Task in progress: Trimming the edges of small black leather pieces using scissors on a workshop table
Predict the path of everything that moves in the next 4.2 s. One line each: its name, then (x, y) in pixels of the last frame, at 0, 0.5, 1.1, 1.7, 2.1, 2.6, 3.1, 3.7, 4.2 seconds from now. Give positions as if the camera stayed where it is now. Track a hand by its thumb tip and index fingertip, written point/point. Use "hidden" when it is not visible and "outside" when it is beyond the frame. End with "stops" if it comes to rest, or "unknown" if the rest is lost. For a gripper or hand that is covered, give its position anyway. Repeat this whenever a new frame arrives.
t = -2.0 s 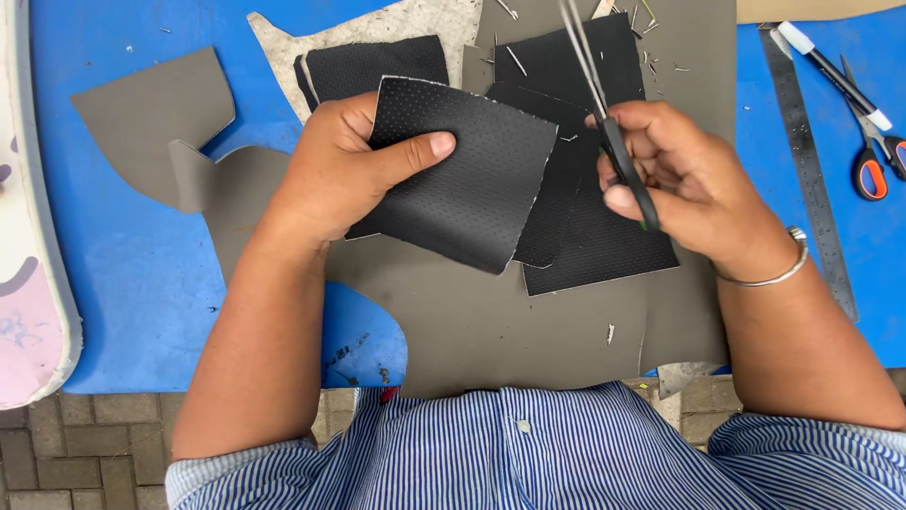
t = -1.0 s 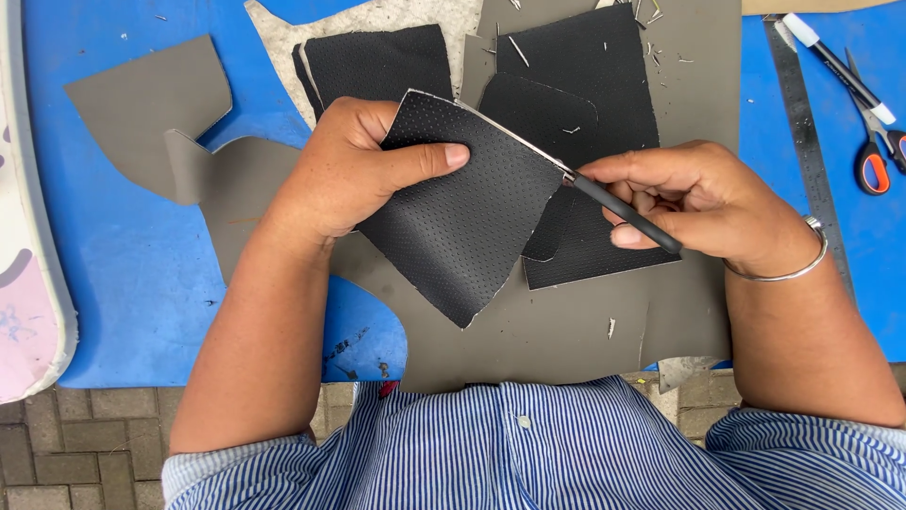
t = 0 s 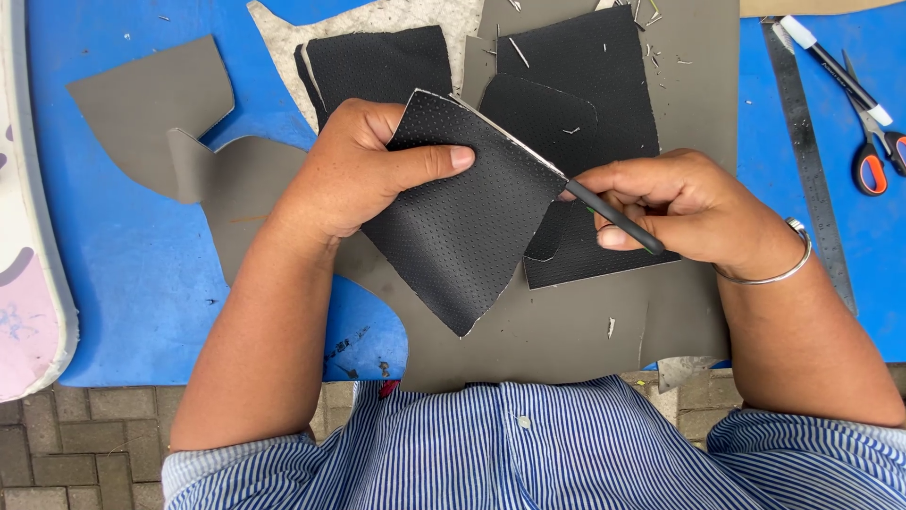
black and green-handled scissors: (563, 180) (562, 180) (565, 179) (556, 189) (551, 184) (670, 70) (738, 69) (608, 109) (560, 154)
small square black perforated leather piece: (462, 210) (458, 213) (459, 214) (471, 233) (478, 244) (536, 216) (523, 128) (428, 142) (458, 177)
left hand: (468, 159)/(472, 146) (467, 160)/(471, 146) (459, 160)/(465, 141) (483, 183)/(492, 166) (494, 197)/(507, 179) (477, 104)/(538, 149) (481, 114)/(471, 75) (397, 80)/(383, 71) (444, 114)/(426, 131)
right hand: (595, 240)/(565, 193) (590, 241)/(563, 197) (607, 243)/(563, 198) (589, 250)/(557, 211) (580, 243)/(556, 210) (594, 154)/(622, 88) (613, 146)/(672, 74) (618, 189)/(599, 121) (595, 215)/(585, 149)

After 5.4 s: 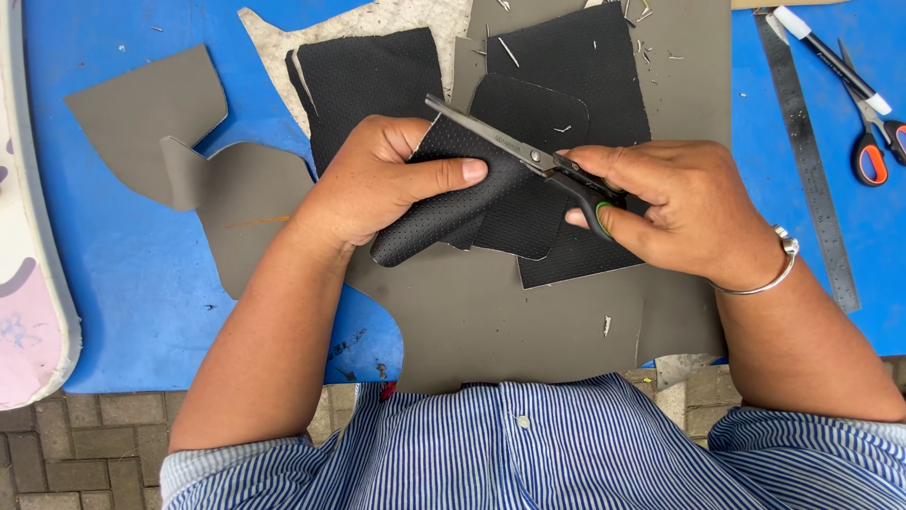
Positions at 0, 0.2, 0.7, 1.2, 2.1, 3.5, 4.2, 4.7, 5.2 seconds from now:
black and green-handled scissors: (539, 159) (540, 161) (641, 103) (648, 92) (574, 132) (543, 164) (543, 168) (543, 162) (554, 142)
small square black perforated leather piece: (456, 191) (463, 199) (499, 160) (498, 136) (474, 165) (498, 213) (501, 224) (503, 224) (507, 234)
left hand: (482, 172)/(492, 158) (491, 181)/(506, 162) (406, 76)/(503, 114) (485, 148)/(487, 102) (459, 130)/(456, 130) (504, 183)/(514, 163) (515, 194)/(524, 171) (514, 191)/(530, 168) (521, 203)/(531, 191)
right hand: (574, 209)/(567, 157) (570, 218)/(563, 158) (569, 180)/(592, 119) (567, 177)/(586, 124) (628, 173)/(618, 123) (616, 199)/(586, 141) (594, 208)/(575, 145) (611, 203)/(582, 144) (597, 185)/(589, 140)

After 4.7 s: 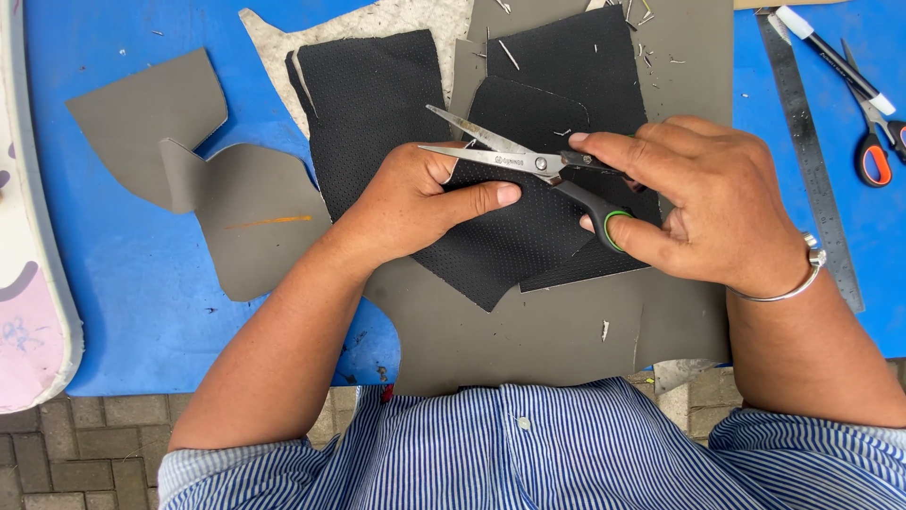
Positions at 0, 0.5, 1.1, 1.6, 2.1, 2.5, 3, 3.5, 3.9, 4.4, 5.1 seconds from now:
black and green-handled scissors: (542, 164) (554, 144) (796, 41) (595, 106) (587, 143) (575, 164) (554, 178) (544, 180) (562, 125) (616, 89) (562, 131)
small square black perforated leather piece: (503, 227) (507, 236) (564, 99) (455, 149) (456, 170) (456, 188) (459, 205) (472, 226) (491, 232) (515, 130) (450, 149)
left hand: (513, 193)/(529, 171) (521, 205)/(531, 193) (482, 155)/(500, 97) (425, 111)/(413, 99) (425, 128)/(413, 113) (433, 144)/(424, 121) (450, 164)/(448, 143) (477, 184)/(485, 157) (495, 196)/(502, 174) (480, 109)/(479, 71) (435, 78)/(432, 70)
right hand: (611, 205)/(582, 146) (597, 187)/(589, 141) (650, 109)/(702, 59) (635, 186)/(626, 96) (645, 197)/(625, 133) (605, 233)/(582, 193) (592, 241)/(575, 212) (576, 241)/(561, 211) (571, 210)/(562, 160) (536, 181)/(560, 108) (592, 197)/(563, 153)

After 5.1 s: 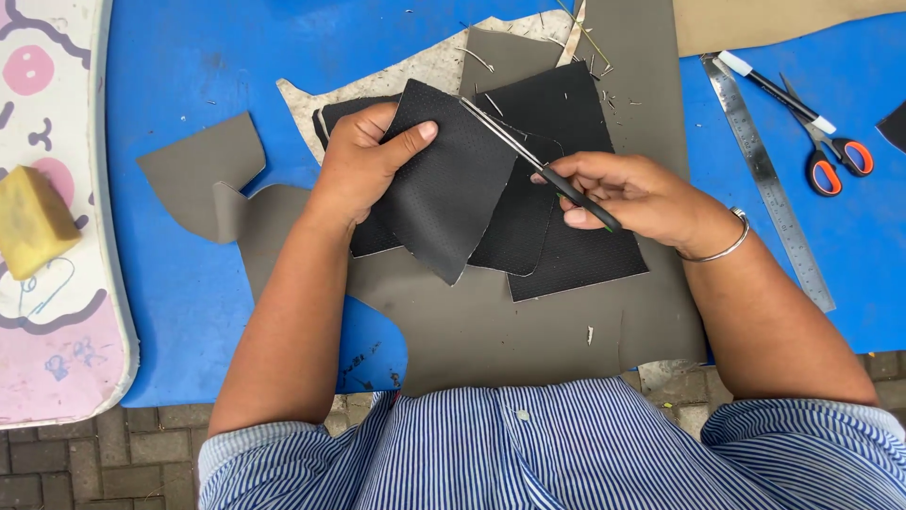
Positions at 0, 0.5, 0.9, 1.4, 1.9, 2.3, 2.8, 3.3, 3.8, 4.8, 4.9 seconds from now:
black and green-handled scissors: (537, 163) (531, 177) (522, 177) (519, 177) (516, 177) (510, 174) (516, 179) (563, 144) (629, 98) (541, 123) (519, 145)
small square black perforated leather piece: (447, 181) (441, 204) (444, 209) (449, 217) (460, 230) (458, 233) (459, 235) (484, 252) (506, 142) (399, 102) (387, 101)
left hand: (433, 127)/(430, 121) (429, 148)/(427, 146) (438, 154)/(438, 151) (451, 168)/(451, 164) (470, 182)/(468, 180) (475, 183)/(474, 181) (480, 190)/(477, 190) (507, 206)/(507, 204) (472, 170)/(463, 122) (398, 116)/(375, 85) (389, 111)/(366, 79)
right hand: (565, 214)/(540, 180) (562, 231)/(545, 182) (550, 233)/(534, 188) (545, 232)/(531, 191) (543, 237)/(529, 194) (540, 228)/(525, 179) (540, 230)/(526, 195) (526, 222)/(526, 156) (561, 163)/(584, 117) (540, 193)/(526, 149) (532, 213)/(517, 170)

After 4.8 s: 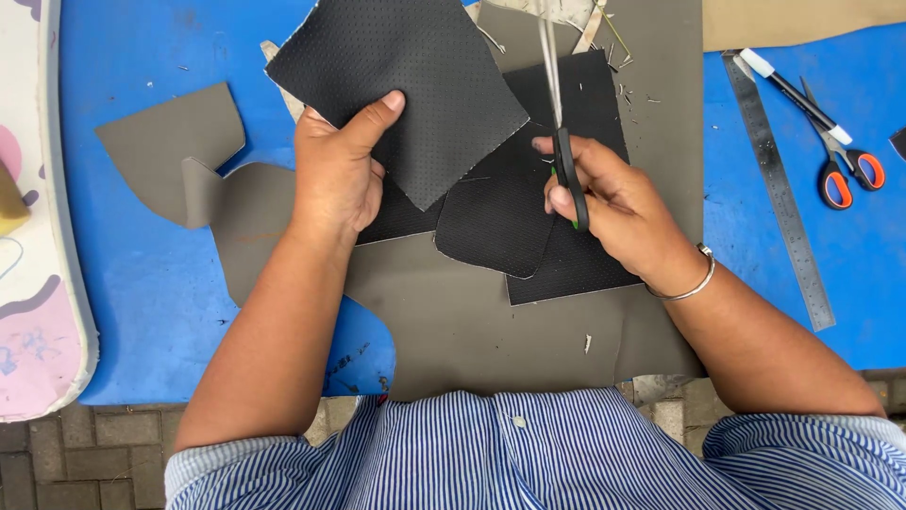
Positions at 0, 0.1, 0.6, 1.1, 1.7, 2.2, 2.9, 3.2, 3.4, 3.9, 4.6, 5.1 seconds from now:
black and green-handled scissors: (558, 116) (530, 139) (530, 141) (542, 133) (555, 121) (567, 110) (569, 169) (553, 182) (545, 189) (558, 139) (576, 61) (757, 81)
small square black perforated leather piece: (401, 82) (388, 80) (407, 87) (431, 98) (460, 123) (475, 142) (415, 202) (423, 213) (427, 219) (434, 217) (465, 158) (478, 150)
large rectangular black perforated leather piece: (573, 248) (573, 248) (573, 248) (573, 248) (573, 248) (573, 248) (573, 248) (573, 248) (573, 248) (573, 248) (595, 203) (684, 159)
left hand: (399, 98)/(375, 61) (390, 93)/(365, 54) (409, 104)/(376, 58) (431, 120)/(404, 77) (466, 136)/(447, 106) (471, 159)/(458, 127) (416, 167)/(424, 161) (429, 179)/(440, 171) (437, 187)/(445, 184) (442, 185)/(451, 183) (444, 161)/(420, 101) (464, 154)/(402, 47)
right hand: (553, 194)/(538, 144) (540, 213)/(526, 166) (540, 213)/(533, 175) (549, 209)/(550, 184) (553, 194)/(551, 165) (566, 186)/(562, 153) (609, 234)/(582, 186) (589, 245)/(563, 197) (582, 249)/(558, 204) (573, 210)/(556, 166) (597, 129)/(623, 64) (742, 79)/(824, 64)

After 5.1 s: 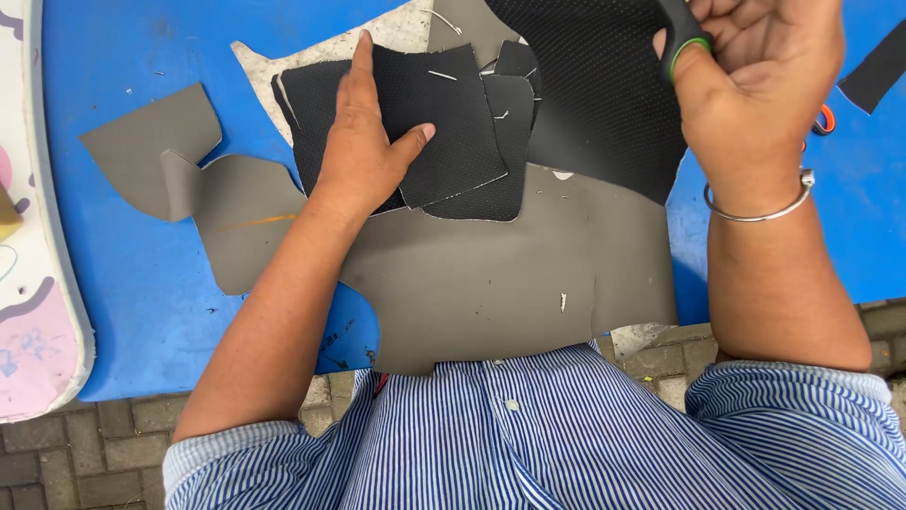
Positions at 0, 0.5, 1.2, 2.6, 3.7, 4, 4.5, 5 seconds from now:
black and green-handled scissors: (677, 21) (620, 108) (564, 193) (571, 165) (612, 145) (628, 137) (575, 200) (603, 238)
small square black perforated leather piece: (442, 125) (384, 88) (384, 88) (384, 88) (384, 88) (384, 88) hidden hidden
large rectangular black perforated leather piece: (602, 85) (528, 113) (452, 97) (461, 95) (505, 119) (519, 126) (469, 128) (440, 184)
left hand: (430, 131)/(358, 32) (488, 123)/(482, 90) (424, 121)/(386, 68) (441, 131)/(394, 50) (468, 175)/(456, 116) (472, 189)/(469, 127) (408, 94)/(413, 90) (423, 96)/(418, 86)

